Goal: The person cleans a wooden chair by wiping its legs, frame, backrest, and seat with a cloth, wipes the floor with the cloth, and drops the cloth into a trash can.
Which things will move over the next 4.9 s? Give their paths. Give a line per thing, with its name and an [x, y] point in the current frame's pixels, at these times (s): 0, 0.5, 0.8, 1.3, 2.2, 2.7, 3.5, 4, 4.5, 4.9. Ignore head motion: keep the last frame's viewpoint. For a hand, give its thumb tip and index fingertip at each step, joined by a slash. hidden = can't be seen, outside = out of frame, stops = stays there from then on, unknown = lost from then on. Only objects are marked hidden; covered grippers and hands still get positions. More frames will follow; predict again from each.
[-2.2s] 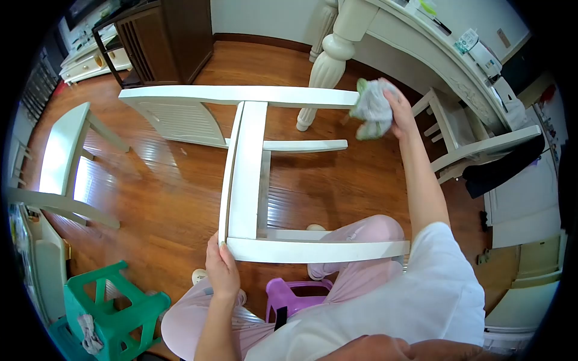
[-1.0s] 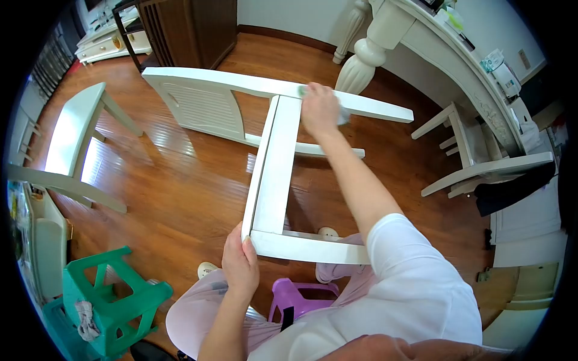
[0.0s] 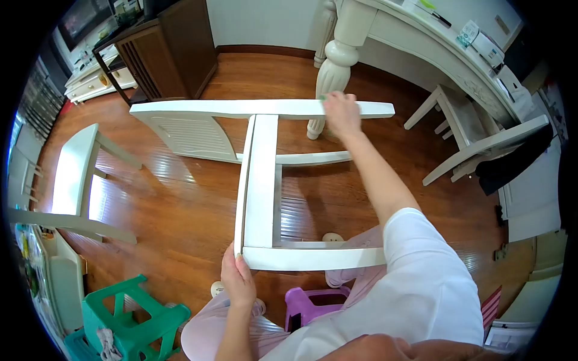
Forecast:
white wooden chair: [260, 176] [262, 175] [260, 176] [260, 174] [256, 179] [255, 181] [249, 184] [253, 180] stops
grey cloth with green trim: [326, 102] [353, 110] [367, 116] [347, 129] [271, 114] [280, 119] [309, 116] [307, 117] [324, 120] [373, 117]
right hand: [336, 102]/[335, 98] [350, 115]/[352, 105] [380, 111]/[380, 103] [352, 113]/[351, 104] [265, 97]/[270, 101] [286, 128]/[273, 103] [318, 116]/[306, 94] [317, 123]/[305, 96] [329, 121]/[321, 99] [378, 119]/[368, 100]

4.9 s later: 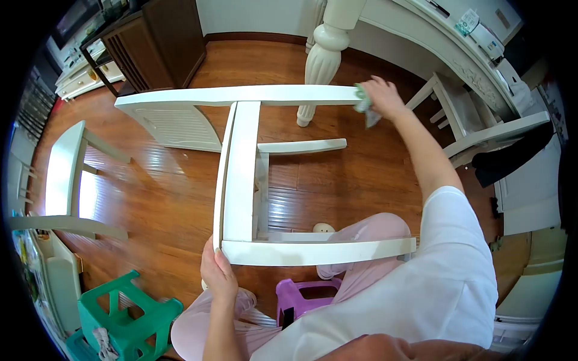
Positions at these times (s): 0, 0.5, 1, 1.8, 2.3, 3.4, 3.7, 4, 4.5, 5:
white wooden chair: [240, 167] [242, 168] [240, 168] [240, 168] [238, 169] [238, 169] [238, 172] [237, 172] [231, 169] [216, 183]
grey cloth with green trim: [366, 104] [330, 102] [381, 105] [329, 111] [260, 102] [262, 127] [258, 106] [249, 151] [211, 212] [205, 253]
left hand: [217, 249]/[216, 235] [217, 251]/[218, 238] [218, 249]/[217, 235] [215, 250]/[215, 236] [217, 247]/[215, 233] [215, 249]/[218, 238] [217, 254]/[217, 240] [216, 251]/[215, 239] [200, 245]/[213, 233] [189, 235]/[202, 226]
right hand: [372, 105]/[361, 86] [339, 108]/[327, 87] [381, 102]/[373, 90] [335, 108]/[334, 90] [266, 107]/[267, 92] [258, 109]/[256, 115] [255, 118]/[257, 120] [253, 168]/[250, 155] [237, 223]/[226, 216] [224, 253]/[215, 249]

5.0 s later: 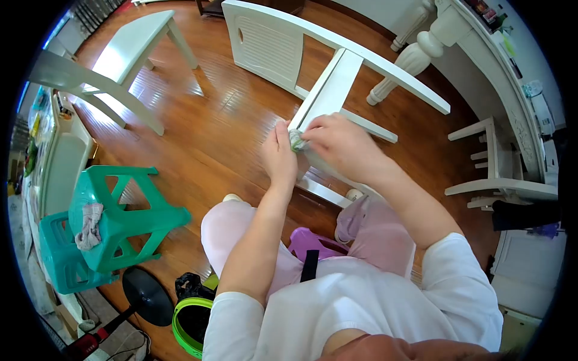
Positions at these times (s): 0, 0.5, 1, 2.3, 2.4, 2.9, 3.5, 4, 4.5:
white wooden chair: [330, 92] [324, 102] [327, 98] [324, 98] stops
grey cloth with green trim: [297, 140] [375, 195] [373, 202] [411, 213] [414, 217] [394, 209] [396, 212] [332, 178] [384, 201]
left hand: [282, 122]/[290, 125] [299, 127]/[289, 123] [292, 127]/[285, 124] [281, 128]/[274, 126] stops
right hand: [316, 146]/[310, 140] [384, 208]/[371, 200] [382, 211]/[376, 201] [413, 225]/[415, 215] [416, 229]/[419, 219] [400, 220]/[404, 214] [403, 221]/[408, 216] [343, 187]/[347, 178] [385, 209]/[391, 204]

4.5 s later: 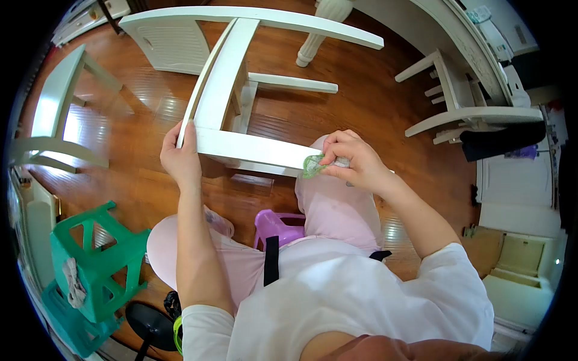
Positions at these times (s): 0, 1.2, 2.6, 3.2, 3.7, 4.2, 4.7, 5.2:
white wooden chair: [222, 77] [232, 74] [210, 88] [210, 114] [220, 101] [229, 87] [221, 68] [232, 64]
grey cloth with green trim: [318, 164] [399, 174] [211, 136] [256, 142] [280, 126] [316, 107] [337, 65] [266, 150]
left hand: [189, 123]/[184, 123] [188, 120]/[185, 119] [178, 115]/[189, 119] [203, 165]/[195, 147] [205, 152]/[204, 142] [230, 146]/[224, 138] [234, 105]/[224, 102] [236, 94]/[225, 93]
right hand: [322, 173]/[328, 166] [394, 193]/[399, 193] [216, 151]/[222, 131] [263, 163]/[257, 132] [279, 150]/[282, 121] [315, 132]/[317, 102] [326, 80]/[343, 57] [252, 150]/[259, 119]

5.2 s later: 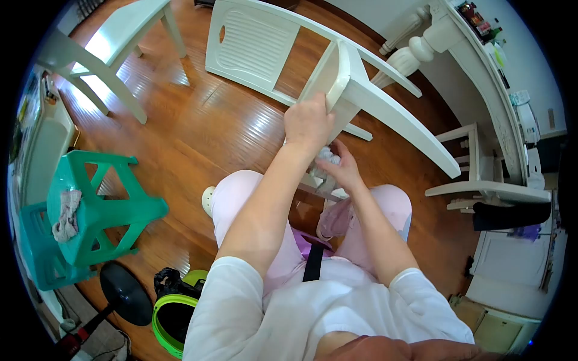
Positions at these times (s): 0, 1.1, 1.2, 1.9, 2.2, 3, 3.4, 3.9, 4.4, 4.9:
white wooden chair: [336, 83] [342, 97] [345, 99] [332, 122] [334, 130] [340, 117] [346, 114] [351, 109] stops
grey cloth with green trim: [325, 167] [324, 161] [325, 156] [351, 126] [356, 129] [370, 112] [369, 116] [366, 115] [370, 127] [401, 101]
left hand: [330, 109]/[320, 105] [331, 100]/[325, 68] [335, 104]/[325, 69] [332, 109]/[333, 85] [336, 111]/[340, 84] [349, 95]/[351, 75] [348, 105]/[353, 80] [336, 124]/[329, 108] [333, 114]/[322, 108] [337, 93]/[320, 109]
right hand: [316, 162]/[327, 138] [313, 139]/[322, 134] [314, 138]/[323, 134] [345, 104]/[345, 107] [352, 105]/[351, 107] [364, 88]/[361, 97] [364, 93]/[360, 97] [367, 92]/[361, 99] [374, 106]/[365, 111] [400, 101]/[402, 93]

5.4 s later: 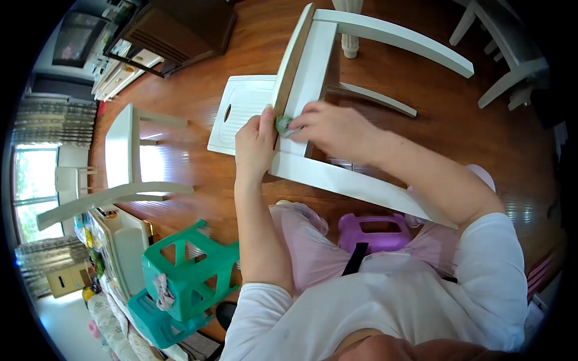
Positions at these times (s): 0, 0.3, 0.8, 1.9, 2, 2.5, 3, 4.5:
white wooden chair: [303, 95] [295, 114] [298, 103] [296, 95] [297, 90] [298, 89] [307, 83] [303, 86]
grey cloth with green trim: [286, 125] [291, 103] [306, 51] [329, 67] [322, 19] [411, 29] [395, 21] [382, 39]
right hand: [313, 137]/[298, 135] [314, 118]/[301, 115] [332, 64]/[314, 59] [331, 60]/[320, 56] [327, 19]/[318, 12] [410, 36]/[406, 28] [404, 41]/[396, 24] [400, 33]/[404, 38]

